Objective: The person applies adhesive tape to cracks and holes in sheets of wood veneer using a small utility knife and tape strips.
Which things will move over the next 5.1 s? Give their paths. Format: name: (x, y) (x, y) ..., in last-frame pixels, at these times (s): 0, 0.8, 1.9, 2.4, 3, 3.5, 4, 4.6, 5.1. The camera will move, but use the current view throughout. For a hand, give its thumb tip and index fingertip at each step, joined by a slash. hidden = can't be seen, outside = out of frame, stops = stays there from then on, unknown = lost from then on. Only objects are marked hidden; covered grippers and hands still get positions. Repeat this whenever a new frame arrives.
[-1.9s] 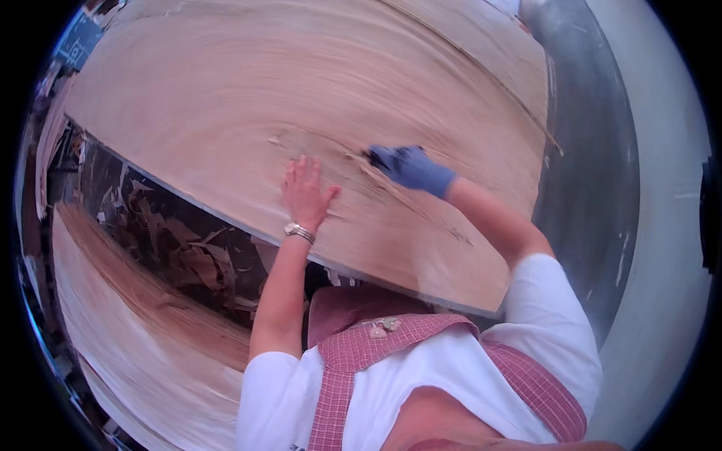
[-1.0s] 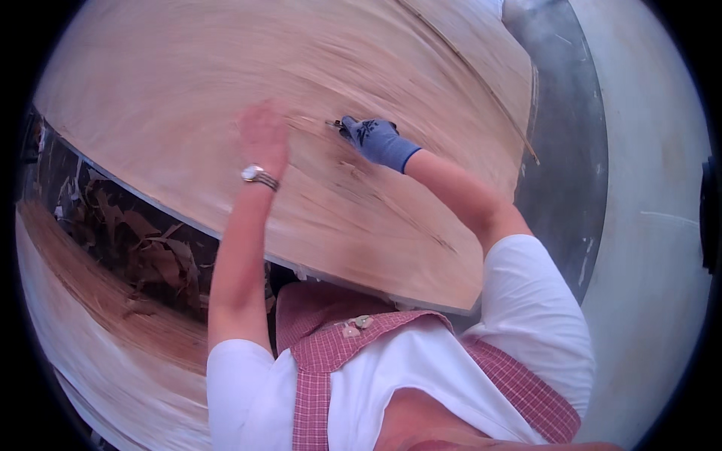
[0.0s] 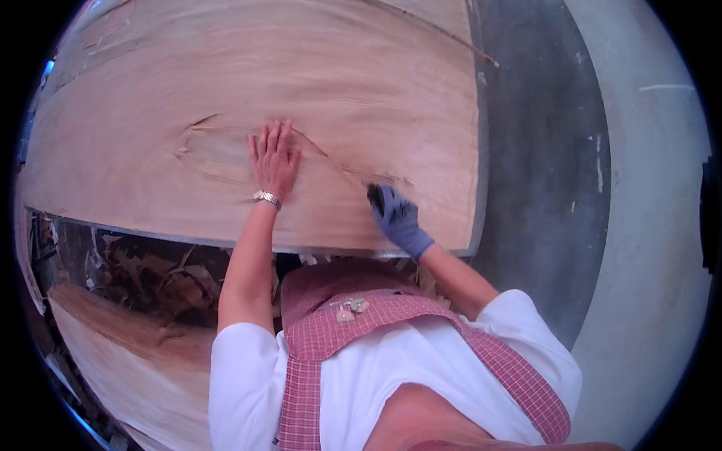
small utility knife: (373, 195) (445, 181) (318, 219) (457, 177) (531, 160) (482, 105) (463, 106) (473, 109) (611, 117)
leaf-shaped veneer piece: (243, 156) (302, 167) (253, 317) hidden hidden hidden hidden hidden hidden
left hand: (297, 148)/(289, 123) (294, 154)/(298, 149) (231, 302)/(238, 312) (394, 239)/(385, 231) (455, 186)/(448, 171) (471, 155)/(467, 135) (468, 152)/(462, 133) (460, 146)/(454, 129) (662, 85)/(661, 69)
right hand: (374, 196)/(380, 186) (442, 185)/(451, 175) (321, 227)/(319, 211) (459, 183)/(466, 169) (528, 162)/(530, 158) (478, 105)/(472, 107) (459, 113)/(459, 115) (470, 112)/(468, 112) (612, 115)/(610, 112)

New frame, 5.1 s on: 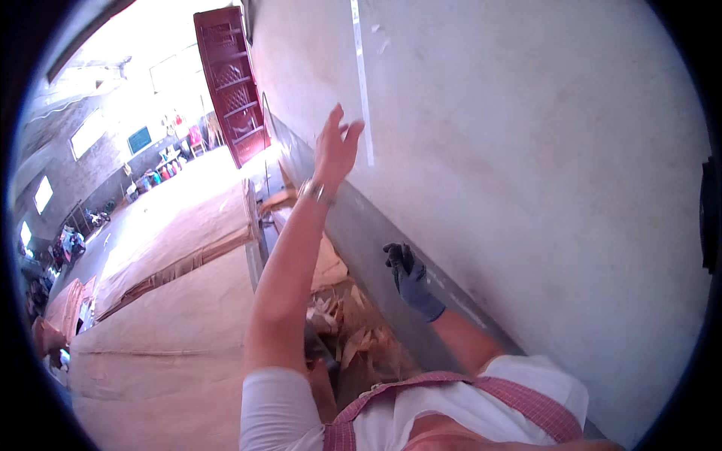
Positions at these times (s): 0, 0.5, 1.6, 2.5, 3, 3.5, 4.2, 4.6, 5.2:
small utility knife: (395, 257) (389, 68) (405, 151) (333, 305) (294, 309) (298, 312) (299, 387) (268, 337) (271, 333)
long white tape strip: (362, 79) (362, 79) (379, 242) (325, 322) (282, 309) (309, 353) (306, 406) (276, 360) (272, 347)
left hand: (360, 123)/(342, 108) (369, 154)/(365, 156) (371, 125)/(389, 129) (303, 355)/(309, 361) (295, 336)/(300, 338) (367, 440)/(370, 444) (308, 427)/(312, 431) (279, 386)/(286, 394) (293, 362)/(272, 364)
right hand: (392, 256)/(389, 255) (370, 78)/(399, 64) (382, 156)/(380, 147) (336, 311)/(336, 314) (292, 315)/(289, 312) (297, 317)/(295, 314) (305, 393)/(309, 396) (274, 342)/(274, 342) (277, 335)/(277, 336)

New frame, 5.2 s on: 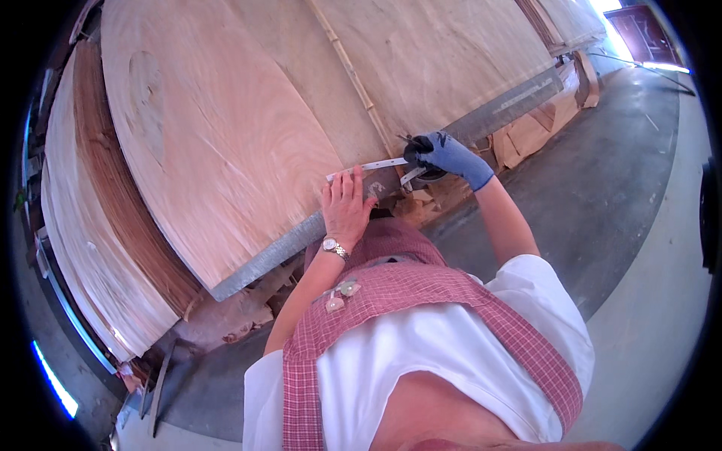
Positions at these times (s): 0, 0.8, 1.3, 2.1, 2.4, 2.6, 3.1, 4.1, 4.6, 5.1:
small utility knife: (416, 144) (330, 70) (302, 36) outside (153, 62) (145, 77) (163, 61) (142, 97) (142, 92) (139, 67)
long white tape strip: (389, 163) (360, 132) (372, 120) (281, 26) (217, 57) (203, 67) (216, 55) (191, 97) (184, 98) (175, 90)
left hand: (371, 198)/(358, 168) (291, 116)/(282, 87) (301, 97)/(291, 72) (229, 30)/(223, 20) (151, 97)/(133, 100) (150, 97)/(148, 100) (153, 93)/(144, 98) (138, 130)/(124, 126) (152, 121)/(140, 116) (154, 83)/(140, 79)
right hand: (414, 160)/(413, 154) (318, 81)/(323, 87) (307, 40)/(311, 35) (211, 0)/outside (154, 74)/(160, 72) (146, 88)/(153, 84) (163, 78)/(174, 64) (143, 109)/(147, 109) (142, 104)/(146, 105) (135, 80)/(142, 80)

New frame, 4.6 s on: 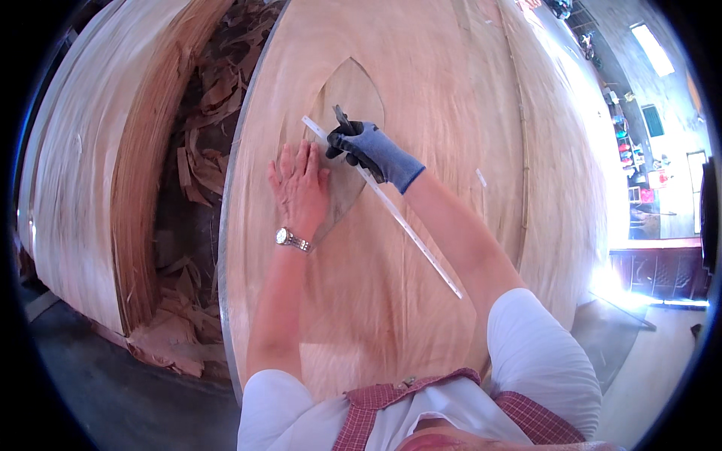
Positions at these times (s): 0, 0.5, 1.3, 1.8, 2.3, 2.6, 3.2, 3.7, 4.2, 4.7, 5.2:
small utility knife: (345, 124) (388, 107) (398, 73) (377, 64) (408, 58) (337, 104) (358, 89) (339, 126) (377, 141) (381, 157) (357, 167)
long white tape strip: (391, 207) (404, 200) (421, 166) (412, 157) (429, 143) (437, 196) (436, 177) (325, 143) (359, 155) (355, 163) (396, 215)
left hand: (321, 171)/(314, 145) (356, 129)/(348, 101) (365, 111)/(349, 88) (352, 90)/(355, 69) (326, 69)/(329, 54) (311, 129)/(309, 104) (324, 135)/(319, 114) (313, 164)/(310, 135) (335, 174)/(342, 146) (334, 168)/(326, 134) (315, 183)/(310, 156)
right hand: (332, 138)/(330, 143) (370, 114)/(369, 120) (383, 78)/(383, 82) (361, 72)/(367, 81) (398, 68)/(394, 72) (330, 119)/(334, 127) (358, 100)/(363, 95) (329, 141)/(332, 148) (377, 161)/(380, 157) (370, 170)/(372, 176) (352, 185)/(350, 182)

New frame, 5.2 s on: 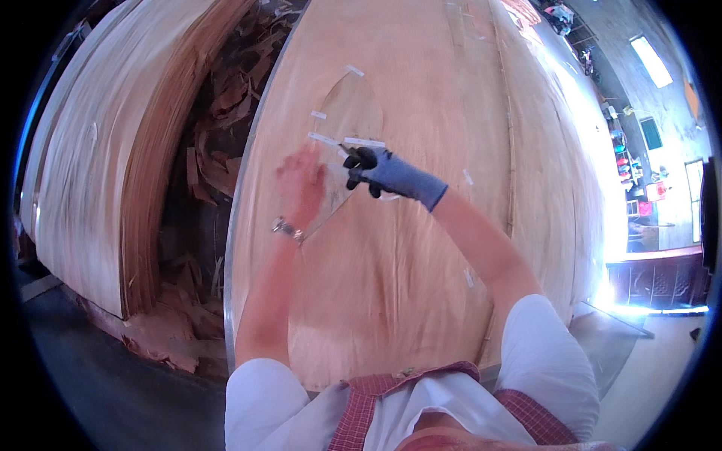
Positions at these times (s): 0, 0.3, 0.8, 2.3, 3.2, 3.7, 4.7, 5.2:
small utility knife: (354, 156) (315, 179) (325, 219) (316, 361) (229, 135) (369, 70) (462, 101) (454, 23)
long white tape strip: (387, 197) (308, 197) (363, 264) (295, 350) (211, 118) (363, 53) (460, 96) (451, 17)
left hand: (318, 172)/(315, 148) (302, 213)/(298, 189) (269, 223)/(262, 201) (284, 292)/(277, 262) (217, 96)/(222, 102) (346, 39)/(358, 39) (445, 74)/(455, 82) (434, 15)/(446, 13)
right hand: (349, 170)/(348, 169) (308, 192)/(316, 192) (320, 235)/(321, 240) (296, 361)/(294, 360) (215, 134)/(223, 132) (360, 59)/(356, 63) (457, 90)/(453, 98) (450, 17)/(447, 21)

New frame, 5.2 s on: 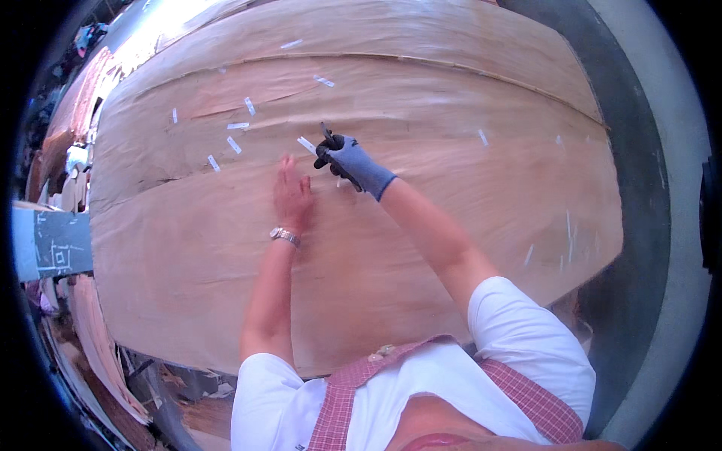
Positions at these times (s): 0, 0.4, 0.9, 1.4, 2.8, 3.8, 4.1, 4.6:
small utility knife: (331, 140) (344, 146) (263, 215) (193, 176) (191, 328) (103, 211) (113, 210) (107, 232)
long white tape strip: (308, 145) (336, 157) (256, 212) (179, 178) hidden hidden hidden hidden
left hand: (307, 178)/(293, 156) (321, 175)/(320, 157) (252, 204)/(257, 204) (179, 181)/(165, 162) (139, 280)/(127, 263) (101, 217)/(93, 201) (101, 217)/(100, 205) (98, 231)/(98, 223)
right hand: (318, 148)/(320, 153) (341, 153)/(346, 147) (250, 221)/(254, 222) (184, 181)/(187, 185) (179, 322)/(186, 320) (99, 212)/(106, 212) (111, 217)/(116, 215) (106, 234)/(108, 234)

